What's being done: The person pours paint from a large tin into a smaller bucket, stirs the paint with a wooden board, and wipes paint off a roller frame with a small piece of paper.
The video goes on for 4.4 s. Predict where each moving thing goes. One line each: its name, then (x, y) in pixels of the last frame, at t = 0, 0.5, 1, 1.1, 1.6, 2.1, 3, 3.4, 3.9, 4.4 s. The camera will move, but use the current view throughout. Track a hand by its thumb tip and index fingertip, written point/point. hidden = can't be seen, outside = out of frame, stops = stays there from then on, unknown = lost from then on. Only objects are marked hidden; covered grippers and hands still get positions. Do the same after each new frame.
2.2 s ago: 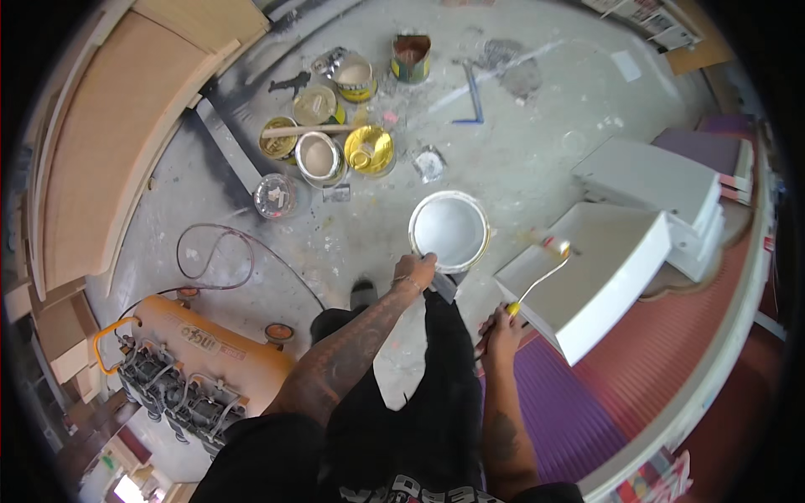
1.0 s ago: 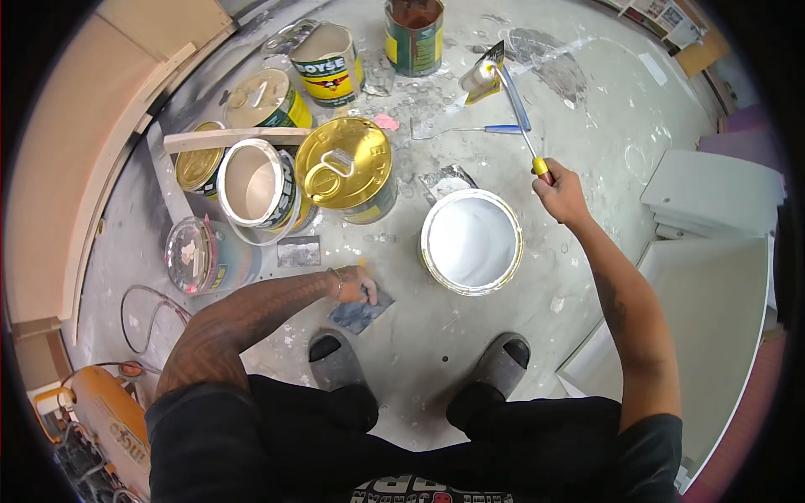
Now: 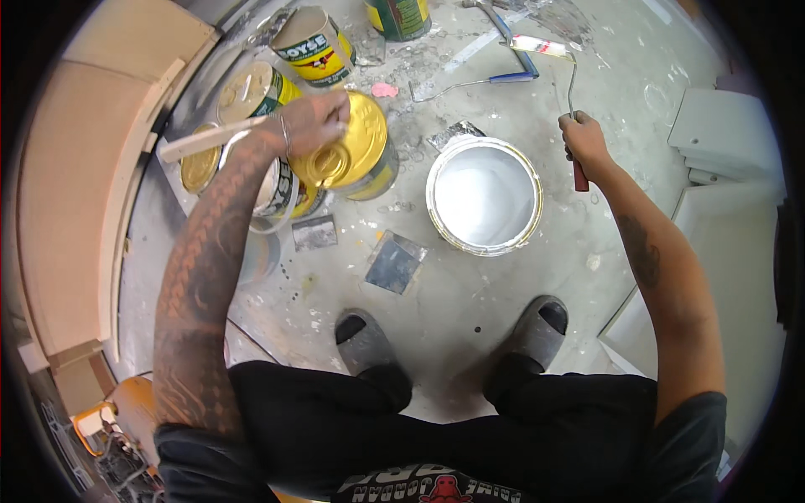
open paint bucket with white interior: (484, 196) (484, 196) (484, 196) (484, 196) (484, 196) (484, 196) (490, 200) (488, 189) (473, 174) (464, 184)
small paint roller with red handle: (571, 101) (564, 68) (687, 127) (702, 124) (685, 112) (650, 123) (550, 143) (559, 130) (539, 129) (533, 135)
green and yellow Boysen tin with shiny gold top: (350, 148) (432, 43) (593, 84) (607, 100) (593, 117) (544, 126) (381, 121) (366, 171) (353, 168) (353, 168)
left hand: (343, 125)/(336, 116) outside (552, 28)/(556, 35) (573, 56)/(574, 68) (560, 41)/(560, 68) outside (386, 60)/(382, 65) (373, 119)/(352, 129) (472, 214)/(469, 198) (463, 194)/(463, 140)
right hand: (563, 119)/(562, 125) (541, 52)/(532, 61) (674, 71)/(664, 72) (686, 80)/(677, 82) (667, 73)/(656, 76) (631, 80)/(626, 84) (528, 181)/(540, 167) (532, 167)/(544, 152) (513, 157)/(528, 140) (506, 161)/(523, 151)

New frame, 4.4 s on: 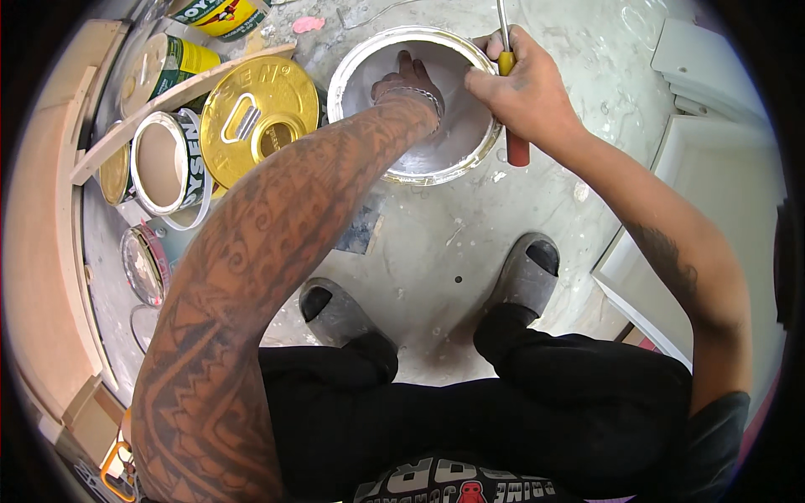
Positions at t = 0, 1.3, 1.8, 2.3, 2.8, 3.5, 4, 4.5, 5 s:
open paint bucket with white interior: (416, 106) (417, 100) (417, 102) (424, 95) (426, 89) (424, 83) (423, 81) (431, 74) (425, 51)
small paint roller with red handle: (504, 38) (504, 34) (504, 34) (512, 32) (511, 27) (507, 25) (506, 22) (514, 22) outside
green and yellow Boysen tin with shiny gold top: (262, 123) (262, 123) (262, 123) (262, 123) (262, 123) (262, 123) (262, 123) (262, 123) (284, 129)
left hand: (419, 121)/(410, 58) (430, 105)/(425, 75) (426, 117)/(430, 71) (423, 129)/(427, 108) (418, 131)/(420, 120) (399, 112)/(413, 100) (406, 73)/(402, 74) (426, 33)/(413, 29) (275, 103)/(248, 95)
right hand: (472, 71)/(492, 59) (472, 67)/(491, 56) (475, 69)/(493, 60) (480, 62)/(498, 56) (481, 58)/(501, 55) (480, 55)/(499, 46) (477, 51)/(496, 37) (484, 51)/(501, 40) (461, 15)/(489, 19)

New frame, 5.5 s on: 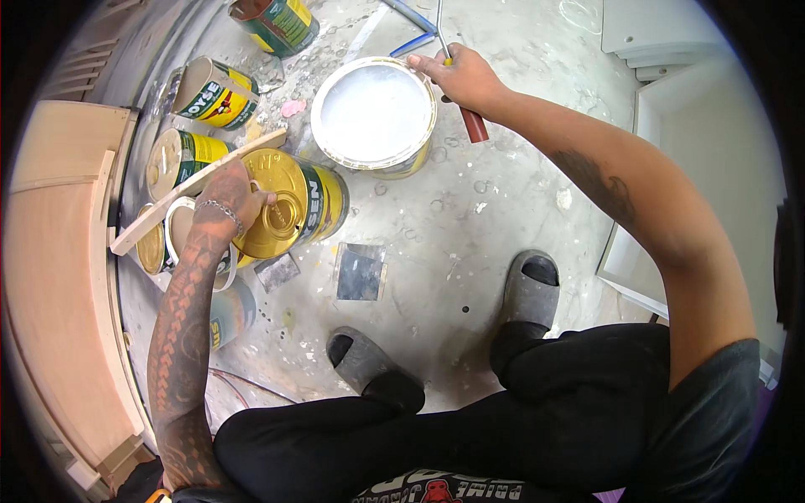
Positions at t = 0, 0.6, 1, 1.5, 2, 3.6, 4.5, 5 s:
small paint roller with red handle: (444, 45) (431, 14) (481, 14) outside hidden outside hidden hidden
green and yellow Boysen tin with shiny gold top: (287, 202) (210, 133) outside outside (427, 3) outside outside (348, 23)
left hand: (270, 192)/(246, 178) (116, 85)/(113, 107) unknown
right hand: (408, 60)/(439, 67) (384, 20)/(411, 27) outside outside outside unknown

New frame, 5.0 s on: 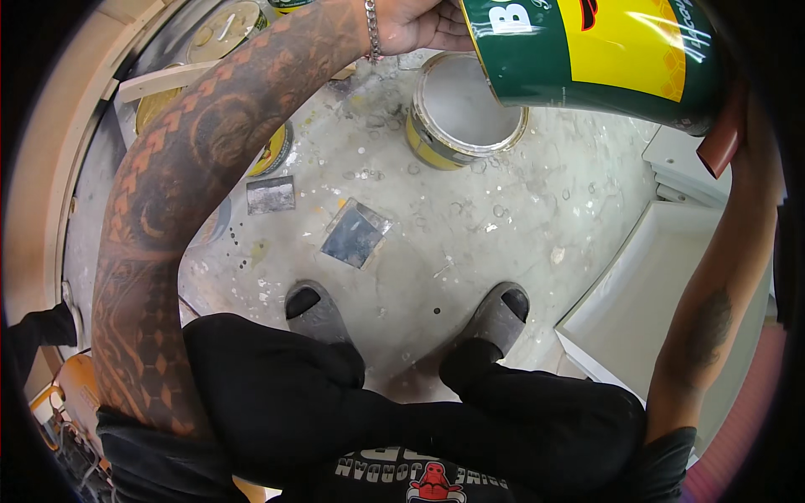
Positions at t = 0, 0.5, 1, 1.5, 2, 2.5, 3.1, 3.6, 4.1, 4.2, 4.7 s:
small paint roller with red handle: (729, 94) (719, 135) (660, 86) (642, 105) (618, 103) (594, 40) (552, 50) (588, 59) (627, 63) (622, 60) (502, 56)
green and yellow Boysen tin with shiny gold top: (594, 57) (587, 63) (571, 34) outside (394, 20) (380, 27) stops
long wooden board: (189, 75) (189, 75) (189, 75) (189, 75) (189, 75) (189, 75) outside (588, 33) (627, 107) (622, 108) (569, 120)
left hand: outside/(513, 4) outside/(502, 13) outside outside outside (283, 54)/(282, 69) outside (517, 106)/(496, 29) (393, 230)/(408, 216) (426, 201)/(443, 182) (510, 54)/(545, 95)

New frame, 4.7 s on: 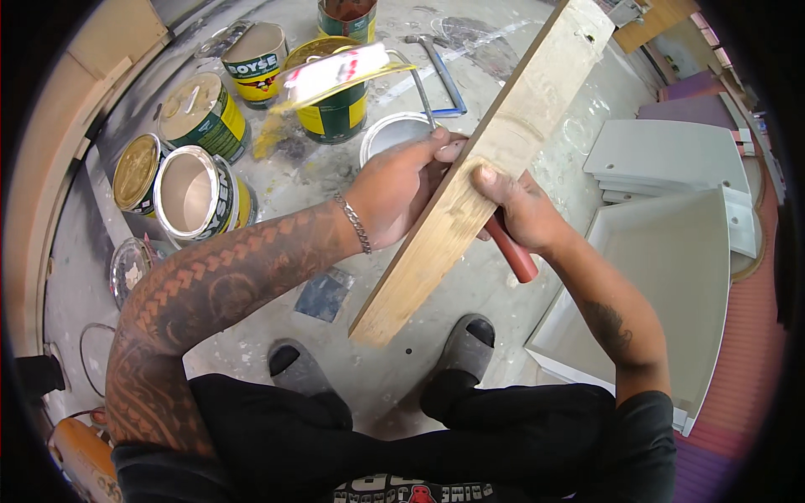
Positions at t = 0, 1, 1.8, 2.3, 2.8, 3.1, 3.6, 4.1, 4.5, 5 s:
small paint roller with red handle: (430, 122) (331, 137) (343, 135) (347, 136) (347, 137) (342, 140) stops
long wooden board: (484, 172) (466, 99) (463, 105) (462, 117) (461, 123) (463, 118) (465, 108) (463, 105) stops
left hand: (437, 119)/(470, 146) (369, 153)/(340, 148) (370, 154)/(350, 148) (373, 156)/(350, 151) (371, 157)/(349, 153) (366, 157)/(347, 154) stops
right hand: (477, 157)/(443, 145) (424, 134)/(425, 124) (421, 152)/(416, 134) (424, 158)/(416, 137) (425, 161)/(416, 139) (420, 160)/(412, 140) (426, 158)/(415, 138) stops

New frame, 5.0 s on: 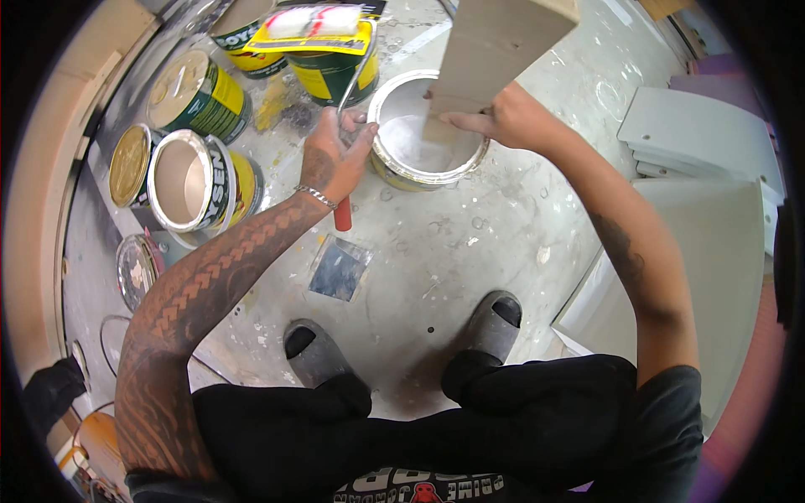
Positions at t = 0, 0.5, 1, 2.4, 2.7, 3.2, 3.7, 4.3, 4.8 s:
small paint roller with red handle: (342, 107) (341, 102) (340, 100) (336, 102) (346, 103) (359, 102) (358, 101) (363, 101) (364, 103)
long wooden board: (484, 57) (453, 57) (458, 56) (491, 84) (478, 67) (495, 62) (525, 27) (519, 65) (514, 83)
left hand: (372, 127)/(348, 126) (369, 127)/(345, 129) (367, 128)/(343, 132) (366, 126)/(345, 126) (372, 127)/(348, 129) (381, 125)/(360, 125) (381, 125)/(365, 120) (391, 127)/(372, 122) (391, 132)/(368, 129)
right hand: (444, 119)/(432, 96) (435, 120)/(430, 92) (428, 115)/(428, 91) (433, 127)/(419, 100) (437, 120)/(422, 95) (446, 125)/(433, 100) (451, 84)/(443, 58) (449, 110)/(442, 84) (449, 124)/(436, 98)

